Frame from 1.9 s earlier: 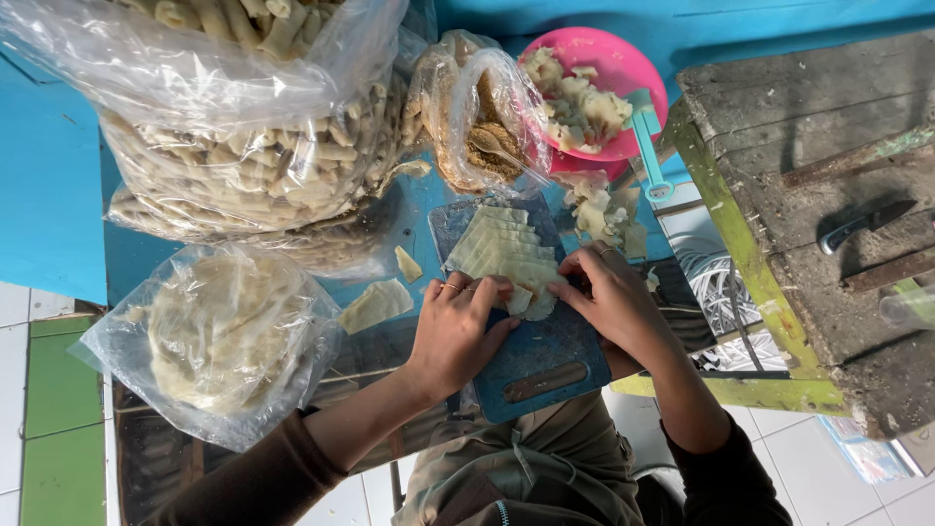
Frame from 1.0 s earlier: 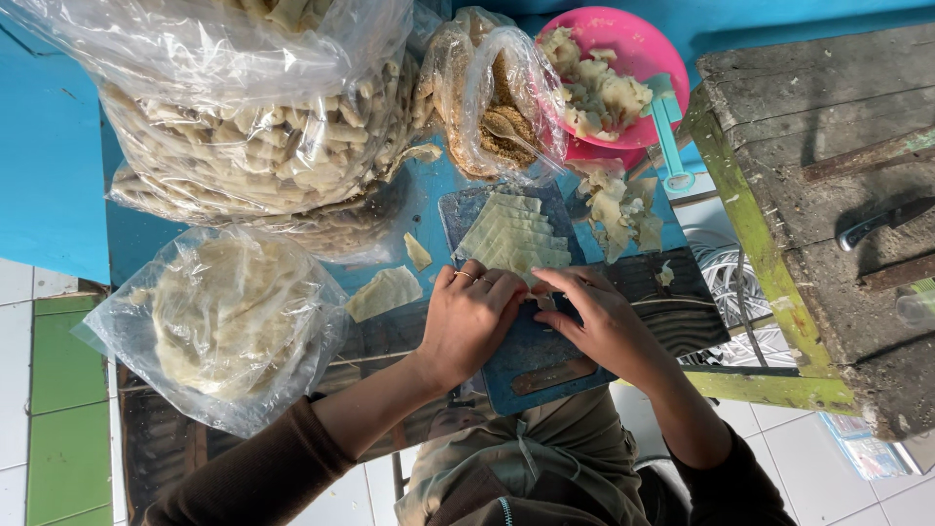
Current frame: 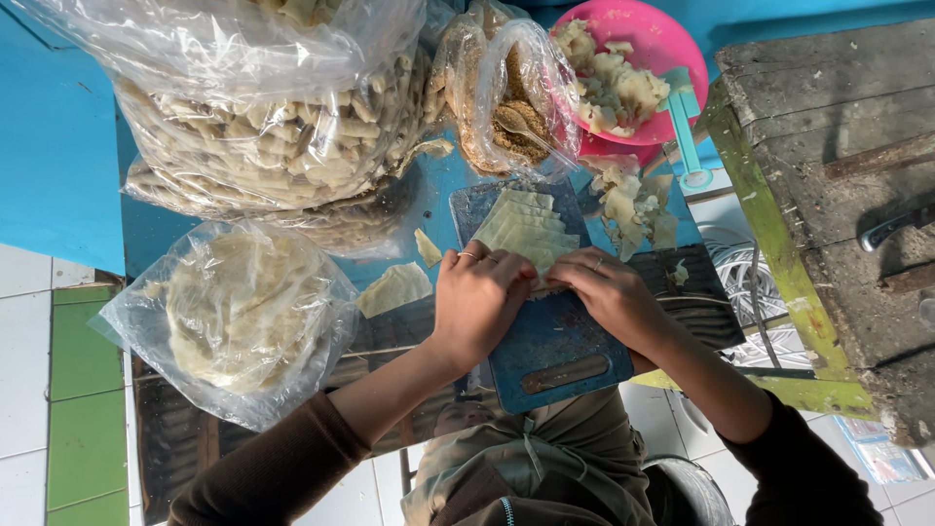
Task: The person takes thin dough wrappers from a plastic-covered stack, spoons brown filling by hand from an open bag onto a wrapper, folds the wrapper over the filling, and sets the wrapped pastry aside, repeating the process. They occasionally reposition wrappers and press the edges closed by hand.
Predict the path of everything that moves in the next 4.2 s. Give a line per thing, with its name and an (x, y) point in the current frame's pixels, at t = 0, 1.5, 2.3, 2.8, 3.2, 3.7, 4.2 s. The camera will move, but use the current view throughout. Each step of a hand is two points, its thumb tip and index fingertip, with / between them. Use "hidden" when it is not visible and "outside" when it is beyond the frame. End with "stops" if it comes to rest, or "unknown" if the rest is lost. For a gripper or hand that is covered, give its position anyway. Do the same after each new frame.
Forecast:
thin dough wrapper: (541, 278) (528, 260) (569, 193) hidden hidden hidden hidden
left hand: (529, 284)/(525, 278) (515, 262)/(513, 255) (511, 265)/(490, 254) (518, 265)/(510, 245) (519, 269)/(505, 243) (510, 268)/(502, 243) (512, 263)/(501, 237)
right hand: (567, 282)/(555, 271) (553, 266)/(540, 250) (569, 191)/(570, 166) outside (536, 146)/(537, 119) (548, 124)/(529, 109) (548, 119)/(532, 105)

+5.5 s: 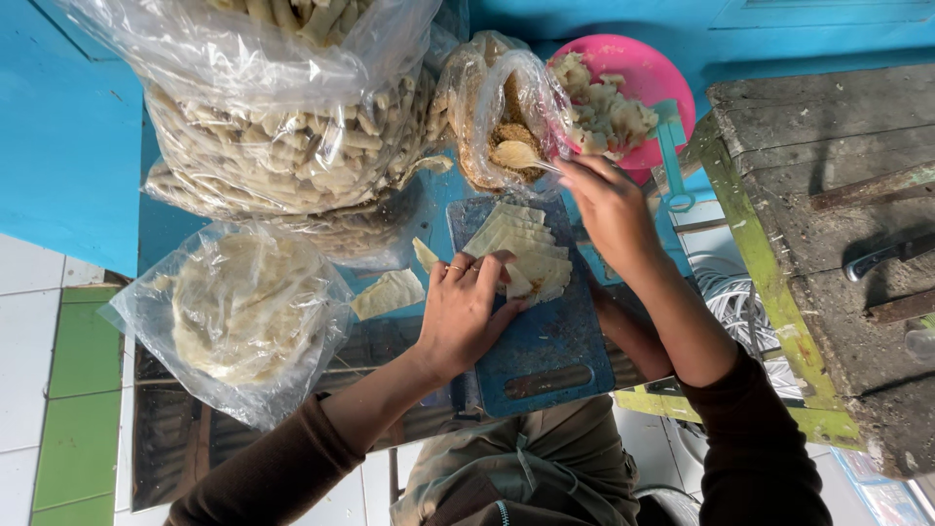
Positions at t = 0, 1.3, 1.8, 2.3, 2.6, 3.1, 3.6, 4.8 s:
thin dough wrapper: (536, 276) (528, 289) (522, 288) (525, 289) (522, 282) (518, 281) (515, 270) (513, 241)
left hand: (521, 307)/(513, 260) (509, 310)/(518, 299) (522, 298)/(512, 284) (514, 302)/(515, 287) (516, 286)/(506, 282) (511, 284)/(506, 278) (508, 273)/(504, 267) (507, 269)/(488, 256)
right hand: (563, 187)/(559, 161) (538, 292)/(534, 275) (530, 290)/(531, 273) (537, 298)/(538, 281) (536, 282)/(538, 267) (530, 282)/(532, 269) (524, 272)/(525, 260) (546, 253)/(517, 224)

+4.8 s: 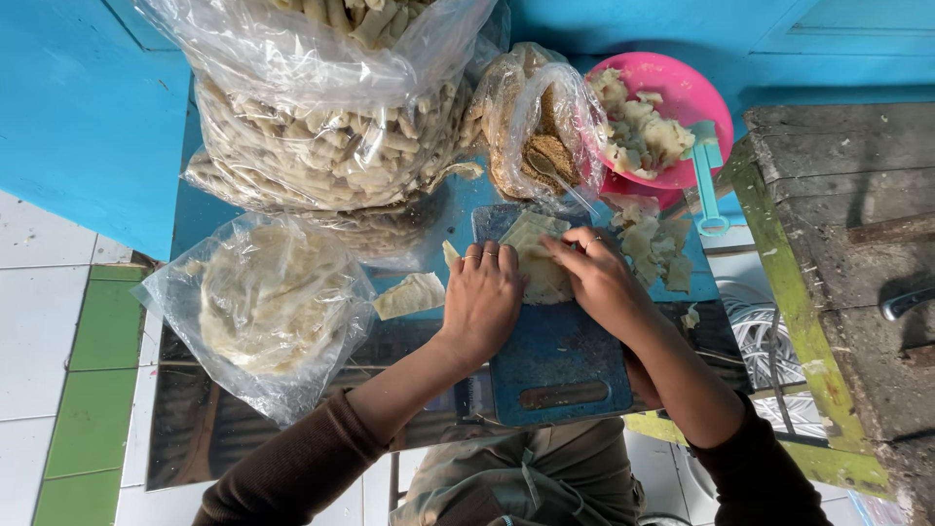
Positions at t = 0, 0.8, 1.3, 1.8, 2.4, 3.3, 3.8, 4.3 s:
clear plastic spoon: (557, 177) (557, 177) (562, 172) (572, 165) (579, 206) (574, 265) (580, 156) (565, 175)
left hand: (527, 279)/(508, 264) (549, 263)/(529, 244) (545, 267)/(529, 260) (508, 275)/(503, 255) (539, 286)/(507, 248) (545, 296)/(512, 251) (538, 296)/(520, 251) (527, 309)/(520, 271)

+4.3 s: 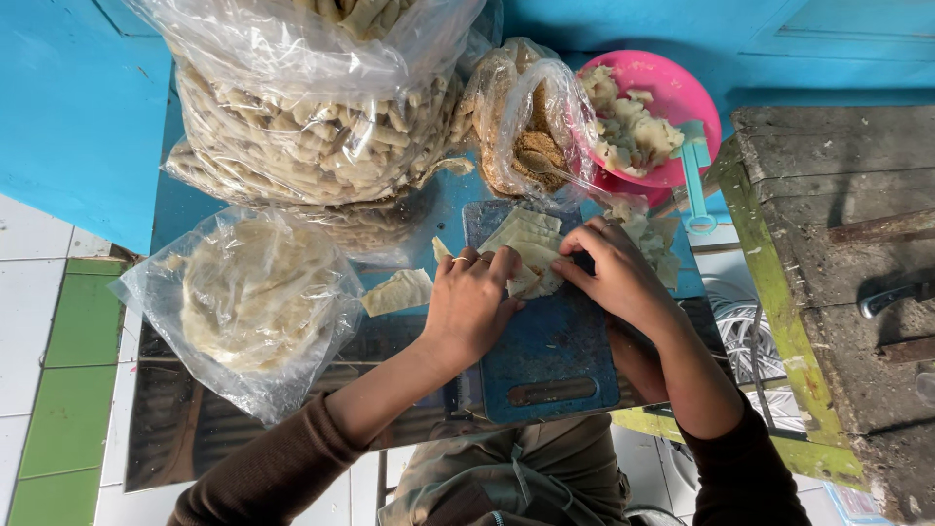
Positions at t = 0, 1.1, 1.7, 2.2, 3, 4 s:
thin dough wrapper: (532, 270) (519, 268) (521, 271) (523, 270) (519, 265) (516, 249)
left hand: (516, 306)/(509, 267) (517, 278)/(506, 266) (503, 282)/(510, 270) (509, 267)/(503, 259) (515, 265)/(497, 257) (520, 273)/(500, 232)
right hand: (555, 265)/(566, 251) (524, 274)/(524, 256) (530, 273)/(532, 261) (531, 266)/(536, 257) (532, 265)/(543, 256) (536, 252)/(531, 239)

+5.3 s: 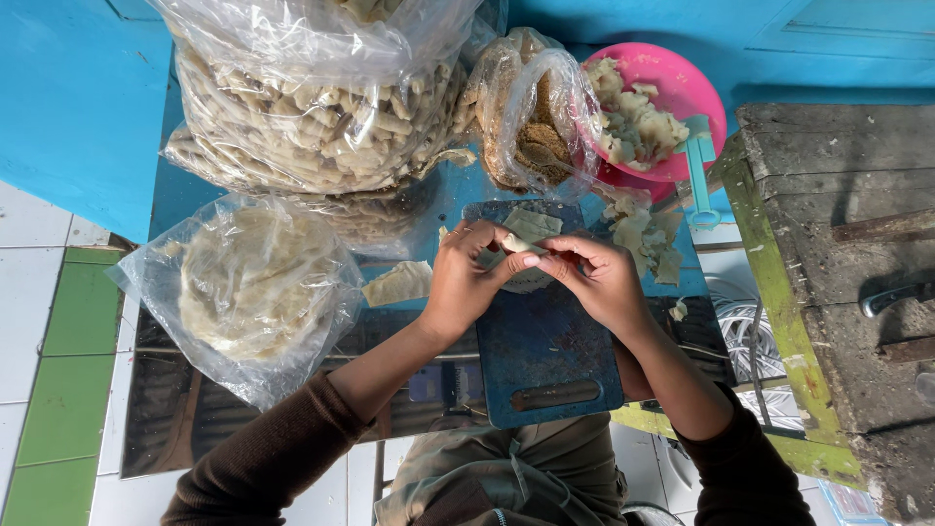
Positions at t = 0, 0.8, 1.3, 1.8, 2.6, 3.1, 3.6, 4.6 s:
clear plastic spoon: (557, 165) (557, 165) (557, 165) (557, 165) (560, 166) (557, 168) (572, 163) (568, 265)
left hand: (535, 261)/(508, 247) (529, 272)/(527, 247) (538, 292)/(500, 240) (512, 273)/(486, 250) (513, 286)/(485, 264) (519, 275)/(502, 269) (504, 271)/(494, 251) (539, 299)/(504, 253)
right hand: (541, 262)/(540, 245) (546, 269)/(549, 249) (548, 253)/(558, 239) outside (569, 182)/(570, 162) (566, 170)/(565, 160) (591, 170)/(587, 158) (596, 276)/(594, 263)

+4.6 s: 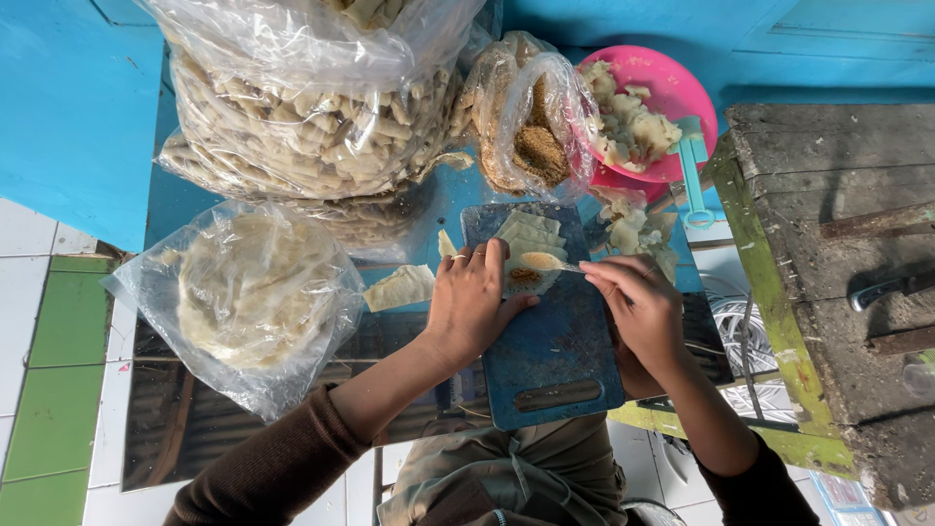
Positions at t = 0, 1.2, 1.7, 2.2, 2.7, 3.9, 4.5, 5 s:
clear plastic spoon: (564, 266) (557, 175) stops
thin dough wrapper: (529, 273) (530, 266) (530, 277) (525, 284) (523, 280) (520, 274) (520, 265) (516, 245)
left hand: (535, 300)/(500, 255) (503, 298)/(507, 292) (507, 312)/(507, 311) (510, 295)/(504, 288) (511, 294)/(509, 288) (516, 274)/(507, 270) (515, 267)/(506, 264) (507, 246)/(489, 233)
right hand: (592, 276)/(589, 264) (546, 276)/(561, 263) (545, 283)/(554, 244) (531, 302)/(527, 256) (535, 285)/(536, 275) (530, 274)/(533, 264) (534, 266)/(531, 254) (547, 260)/(526, 240)

